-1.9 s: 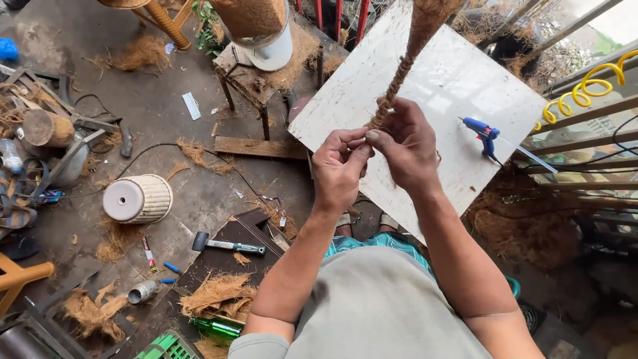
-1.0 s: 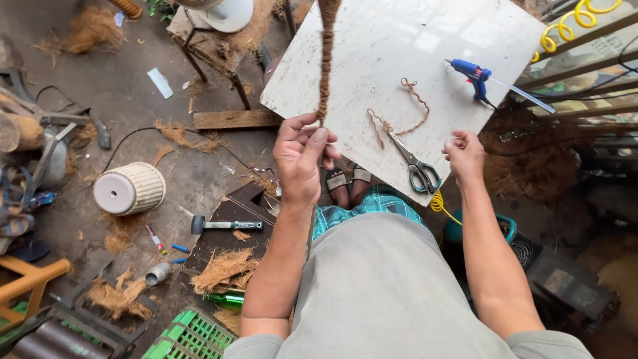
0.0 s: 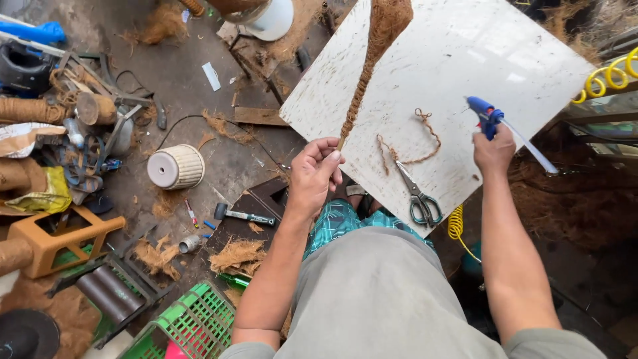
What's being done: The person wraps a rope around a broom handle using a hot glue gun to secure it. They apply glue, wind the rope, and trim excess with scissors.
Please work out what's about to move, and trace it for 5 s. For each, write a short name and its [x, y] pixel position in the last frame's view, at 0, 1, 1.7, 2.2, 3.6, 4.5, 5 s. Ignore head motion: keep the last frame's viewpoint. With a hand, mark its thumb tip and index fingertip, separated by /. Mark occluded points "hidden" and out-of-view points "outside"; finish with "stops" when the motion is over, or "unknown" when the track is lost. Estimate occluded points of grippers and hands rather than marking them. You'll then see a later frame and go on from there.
coconut fiber broom with rope-wrapped handle: [361, 88] [459, 88] [435, 81] [431, 82] [417, 80] [410, 83] [383, 66]
blue hot glue gun: [485, 113] [452, 175] [422, 163] [422, 164] [415, 167] [414, 169] [465, 137]
left hand: [337, 153]/[339, 143] [396, 136]/[401, 129] [378, 125]/[383, 117] [377, 128]/[379, 120] [375, 136]/[377, 130] [372, 135]/[380, 134] [350, 125]/[358, 122]
right hand: [478, 136]/[483, 135] [430, 178]/[446, 160] [414, 169]/[430, 150] [415, 170]/[430, 152] [406, 172]/[421, 155] [406, 174]/[421, 158] [456, 150]/[466, 138]

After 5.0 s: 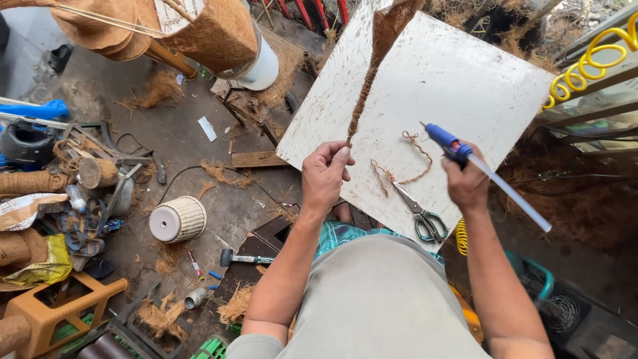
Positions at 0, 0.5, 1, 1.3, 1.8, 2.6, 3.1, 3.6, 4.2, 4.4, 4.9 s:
coconut fiber broom with rope-wrapped handle: [364, 94] [347, 112] [361, 115] [355, 114] [314, 116] [225, 91] [308, 97] [361, 104] [382, 107] [378, 104] [414, 131]
blue hot glue gun: [451, 146] [457, 129] stops
short piece of brown rope: [424, 174] [424, 174] [424, 174] [424, 174] [364, 140] [250, 153] [306, 147] [345, 166] [384, 199] [387, 191] [412, 166]
left hand: [343, 149]/[349, 146] [334, 169]/[335, 164] [346, 166]/[348, 162] [344, 166]/[344, 162] [332, 166]/[325, 160] [267, 127]/[259, 133] [333, 140]/[322, 133] [350, 150]/[356, 147] [382, 160]/[374, 138] [378, 151]/[374, 148] [397, 184]/[394, 176]
right hand: [445, 160]/[452, 148] [452, 141]/[460, 127] [475, 169]/[483, 143] [421, 184]/[417, 179] [369, 145]/[369, 147] [410, 170]/[404, 174] [421, 148]/[407, 148] [408, 188]/[393, 158] [393, 169]/[412, 120] [409, 158]/[414, 133] [481, 109]/[495, 97]

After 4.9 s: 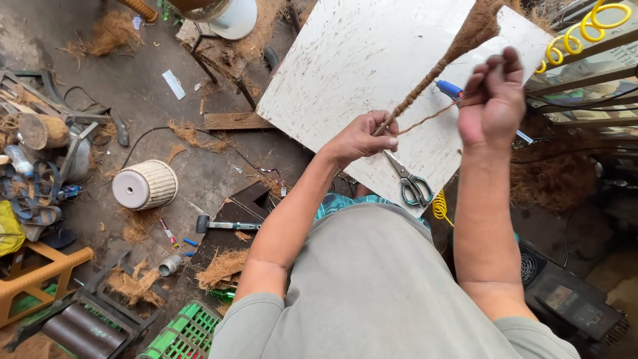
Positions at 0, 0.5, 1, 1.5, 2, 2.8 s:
coconut fiber broom with rope-wrapped handle: [423, 85] [413, 72] [429, 72] [404, 56] [394, 51] [409, 60]
short piece of brown rope: [426, 120] [478, 124] [396, 126] [394, 135] [416, 137] [406, 154]
left hand: [398, 144]/[396, 135] [384, 128]/[383, 127] [393, 125]/[396, 120] [389, 122]/[387, 114] [376, 99]/[380, 103] [393, 125]/[394, 104]
right hand: [492, 64]/[509, 51] [637, 104]/outside [388, 136]/[389, 117] [400, 132]/[393, 144] [419, 133]/[415, 135] [411, 120]/[404, 131]

